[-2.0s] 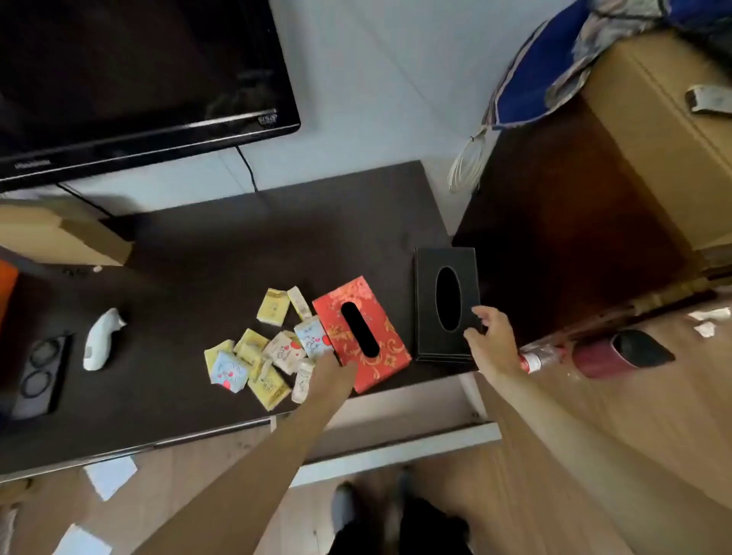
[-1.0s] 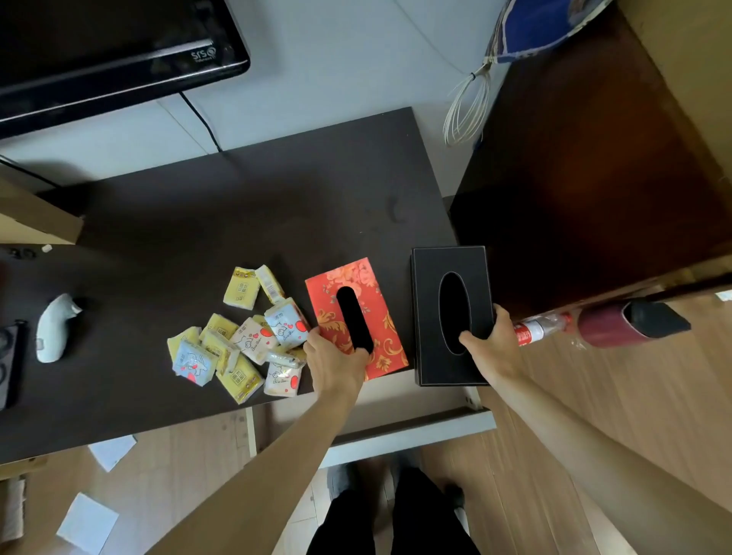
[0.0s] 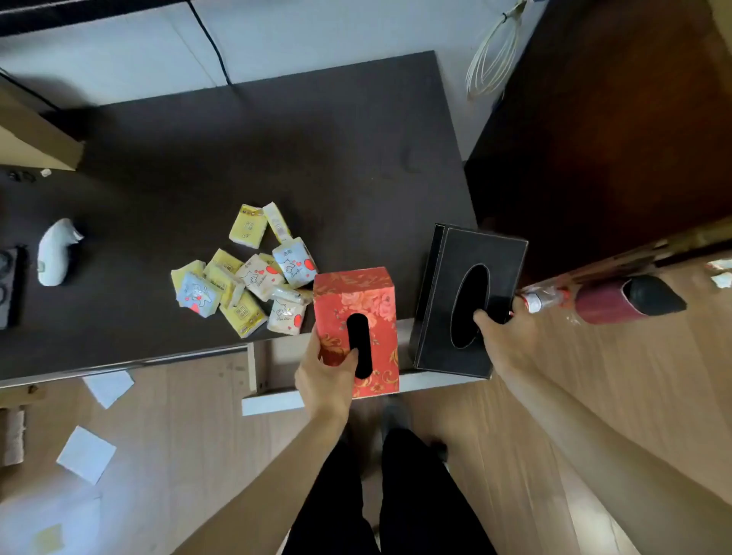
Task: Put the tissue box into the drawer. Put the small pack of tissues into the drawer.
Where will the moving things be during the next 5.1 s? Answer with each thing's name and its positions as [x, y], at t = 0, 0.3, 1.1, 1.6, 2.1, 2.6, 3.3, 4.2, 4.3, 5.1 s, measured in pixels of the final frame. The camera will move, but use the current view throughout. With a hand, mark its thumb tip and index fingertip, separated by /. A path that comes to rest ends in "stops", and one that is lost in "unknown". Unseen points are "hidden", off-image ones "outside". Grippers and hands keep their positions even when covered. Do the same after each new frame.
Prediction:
red floral tissue box: [357, 333] [352, 345] [364, 432] [346, 424] [345, 424] [363, 420] [380, 425] stops
black leather tissue box: [470, 302] [447, 317] [442, 407] [423, 398] [435, 397] [444, 398] [445, 404] [444, 362] stops
yellow tissue pack: [224, 283] [224, 283] [224, 283] [224, 283] [224, 283] [224, 283] [224, 283] [228, 276] [218, 269] [294, 391]
yellow tissue pack: [292, 295] [292, 295] [292, 295] [292, 295] [292, 295] [292, 295] [292, 295] [292, 295] [295, 296] [322, 376]
left hand: [355, 349]/[330, 328] [353, 360]/[328, 341] [359, 444]/[338, 421] [341, 424]/[323, 414] [338, 403]/[313, 392] [357, 404]/[330, 390] [353, 399]/[342, 393] [242, 290]/[215, 250] [238, 285]/[204, 240] [300, 409]/[292, 363]
right hand: [478, 314]/[489, 311] [453, 328]/[462, 315] [449, 416]/[457, 398] [430, 403]/[442, 386] [441, 380]/[433, 333] [451, 381]/[442, 333] [418, 360]/[413, 344] [262, 276]/[262, 267] [267, 296]/[274, 285] [327, 392]/[326, 388]

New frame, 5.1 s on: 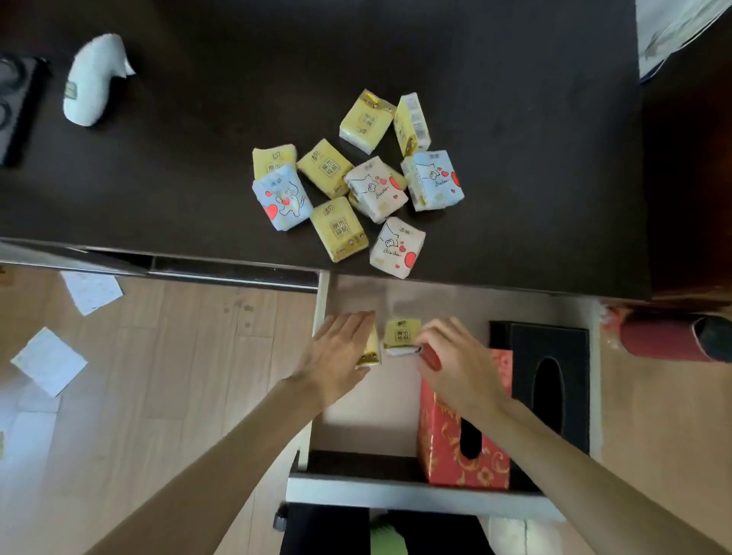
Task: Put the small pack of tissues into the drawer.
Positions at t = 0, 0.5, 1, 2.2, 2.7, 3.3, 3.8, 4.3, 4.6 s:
yellow tissue pack: [368, 347] [364, 337] [382, 332] [378, 322] stops
yellow tissue pack: [403, 336] [402, 331] [410, 328] [405, 320] [405, 332] stops
yellow tissue pack: [340, 228] [340, 228] [340, 228] [340, 228] [340, 228] [351, 239] [356, 245] [308, 293] [316, 296]
yellow tissue pack: [392, 180] [392, 180] [392, 180] [392, 180] [392, 180] [392, 180] [392, 180] [374, 172] [366, 184]
white cartoon tissue pack: [376, 189] [376, 189] [376, 189] [376, 189] [376, 189] [407, 207] [452, 278] [446, 290] [446, 290]
left hand: [371, 369]/[373, 311] [359, 362]/[356, 314] [379, 352]/[385, 308] [376, 339]/[383, 298] [369, 302]/[372, 292] [347, 263]/[344, 255] [365, 277]/[351, 242] [324, 331]/[301, 284] [327, 340]/[315, 298]
right hand: [418, 357]/[418, 352] [403, 360]/[404, 302] [409, 351]/[406, 319] [403, 339]/[401, 301] [412, 287]/[407, 295] [390, 231]/[416, 199] [444, 250]/[465, 252] [364, 213]/[378, 158] [349, 234]/[362, 183]

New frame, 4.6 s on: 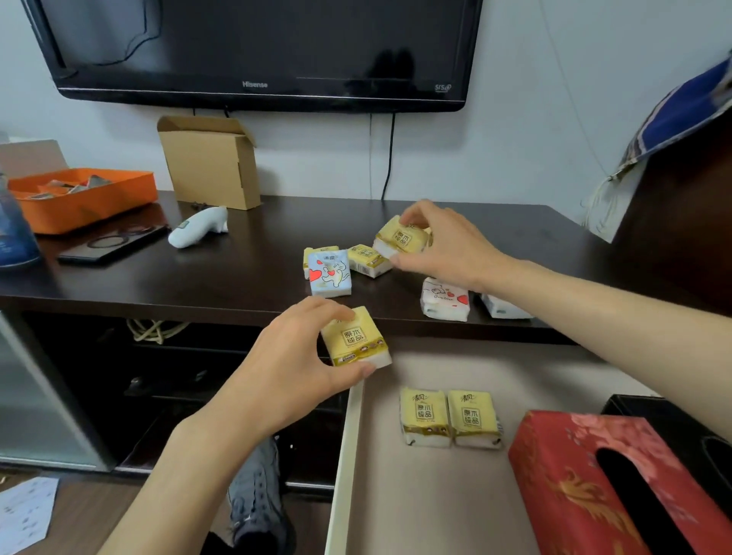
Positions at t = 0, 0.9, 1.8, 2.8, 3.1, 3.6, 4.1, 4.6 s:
yellow tissue pack: [356, 339] [436, 495] [440, 490] [441, 499] stops
yellow tissue pack: [401, 238] [497, 497] [497, 494] [497, 503] stops
yellow tissue pack: [368, 260] [368, 260] [368, 260] [362, 260] [371, 272] [381, 280] [470, 407] outside
yellow tissue pack: [317, 254] [317, 254] [317, 254] [317, 254] [329, 262] [347, 291] [394, 408] outside
blue cartoon tissue pack: [329, 272] [329, 272] [329, 272] [279, 275] [272, 276] stops
left hand: [373, 365]/[358, 312] [453, 512]/[446, 452] [444, 484]/[436, 427] [299, 280]/[266, 262] [334, 283]/[329, 264] [358, 308]/[345, 289] [427, 461]/[388, 408] outside
right hand: [391, 260]/[399, 224] [489, 494]/[473, 440] [476, 480]/[464, 432] [360, 273]/[369, 257] [361, 288]/[367, 266] [376, 301]/[380, 270] [467, 437]/[461, 371] outside/[476, 509]

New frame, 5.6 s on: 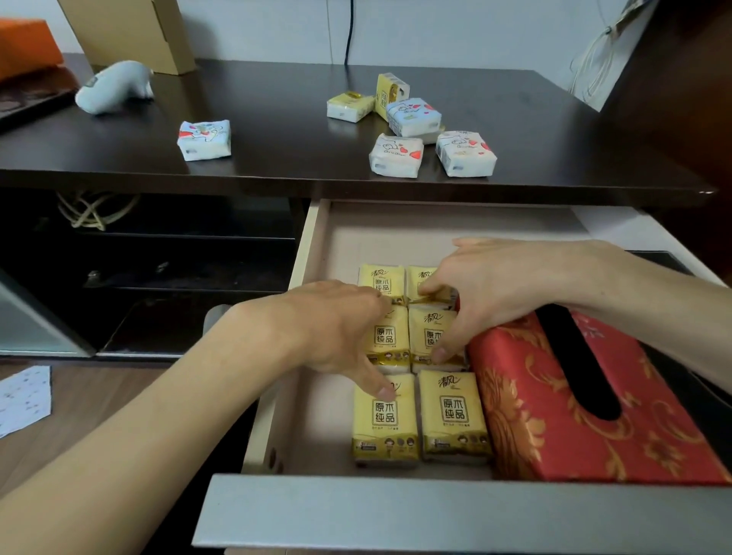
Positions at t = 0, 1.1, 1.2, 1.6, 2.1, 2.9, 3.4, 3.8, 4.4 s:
white cartoon tissue pack: [396, 156] [396, 156] [396, 156] [400, 161] [396, 180] [384, 294] [379, 288] stops
white cartoon tissue pack: [465, 153] [465, 153] [465, 153] [468, 160] [463, 159] [430, 295] [431, 288] stops
blue cartoon tissue pack: [205, 140] [205, 140] [205, 140] [205, 140] [205, 140] [205, 140] [205, 140] [205, 140] [323, 163]
blue cartoon tissue pack: [414, 116] [414, 116] [414, 116] [414, 116] [414, 116] [414, 116] [414, 116] [402, 122] [370, 150]
left hand: [393, 404]/[375, 333] [399, 262]/[393, 238] [393, 222]/[395, 199] [396, 194]/[396, 159] [408, 203]/[397, 171] [389, 320]/[383, 282] [359, 212]/[365, 211] [244, 150]/[219, 119] [323, 170]/[310, 148]
right hand: [425, 363]/[436, 307] [437, 218]/[426, 219] [460, 170]/[446, 163] [463, 178]/[458, 149] [448, 185]/[459, 142] [419, 326]/[421, 285] [427, 168]/[422, 166] [386, 138]/[404, 106] [365, 166]/[368, 153]

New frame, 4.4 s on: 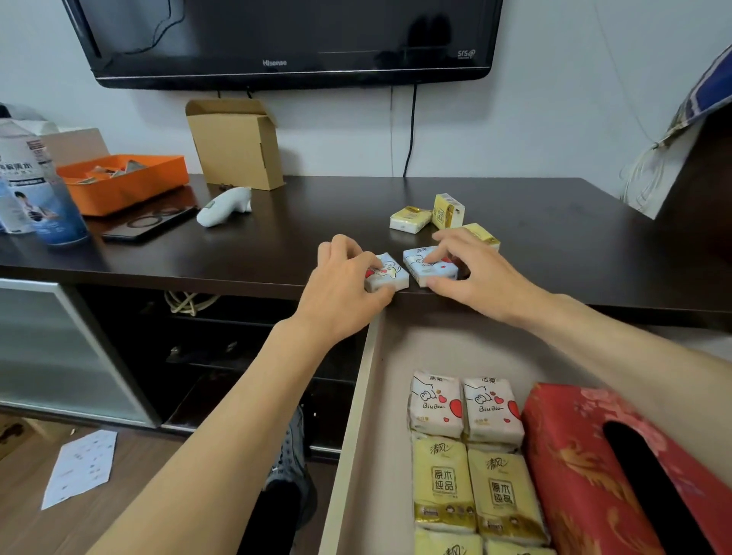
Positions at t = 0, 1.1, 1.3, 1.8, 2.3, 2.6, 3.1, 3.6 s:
blue cartoon tissue pack: [387, 274] [452, 470] [447, 476] [448, 478] [444, 465] stops
blue cartoon tissue pack: [430, 264] [516, 464] [509, 475] [510, 488] [505, 473] stops
yellow tissue pack: [482, 237] [482, 237] [482, 237] [482, 237] [477, 241] [491, 242] [497, 242] [489, 248]
yellow tissue pack: [448, 212] [448, 212] [448, 212] [448, 212] [448, 212] [448, 212] [449, 222] [444, 263]
left hand: [389, 284]/[377, 263] [462, 517]/[459, 445] [456, 526]/[453, 461] [486, 505]/[459, 454] [427, 297]/[434, 283] [449, 234]/[451, 205] [451, 226]/[446, 205] [444, 284]/[421, 267]
right hand: [426, 280]/[429, 268] [514, 515]/[514, 453] [507, 524]/[510, 467] [490, 504]/[505, 473] [478, 252]/[482, 230] [507, 238]/[502, 244] [517, 244]/[508, 237] [491, 254]/[485, 253]

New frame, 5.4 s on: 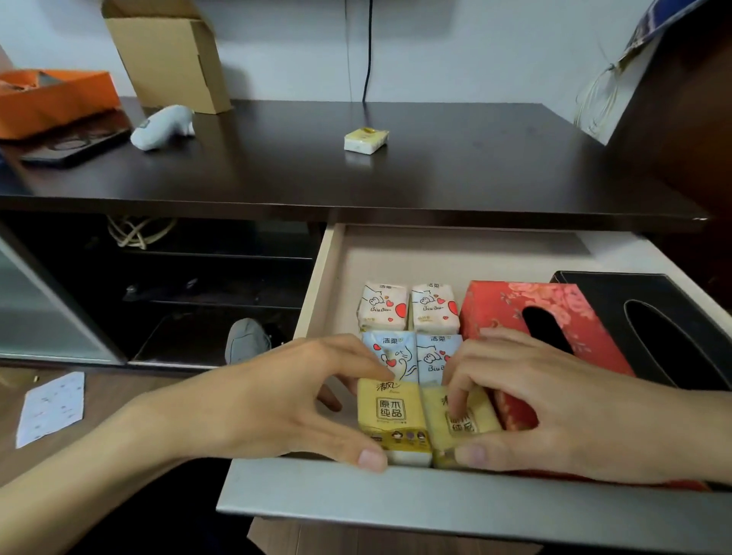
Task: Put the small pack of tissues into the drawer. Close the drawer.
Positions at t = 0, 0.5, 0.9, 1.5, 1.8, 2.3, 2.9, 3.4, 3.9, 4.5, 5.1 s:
yellow tissue pack: [366, 141] [366, 141] [366, 141] [360, 139] [374, 158] [442, 239] [427, 294] [429, 248] [436, 296] [436, 300] [479, 338]
left hand: [389, 465]/[412, 377] [379, 445]/[401, 401] [400, 290]/[399, 296] [358, 236]/[357, 241] [370, 237]/[368, 239] [392, 305]/[394, 270] [374, 306]/[386, 281] [381, 312]/[383, 273] [389, 311]/[382, 292] [388, 305]/[385, 283] [449, 482]/[437, 420]
right hand: [454, 440]/[433, 394] [463, 413]/[448, 429] [421, 261]/[415, 275] [357, 152]/[362, 134] [372, 174]/[381, 156] [447, 274]/[430, 205] [437, 317]/[392, 267] [411, 253]/[409, 203] [427, 294]/[424, 295] [421, 295]/[421, 281] [637, 482]/[594, 403]

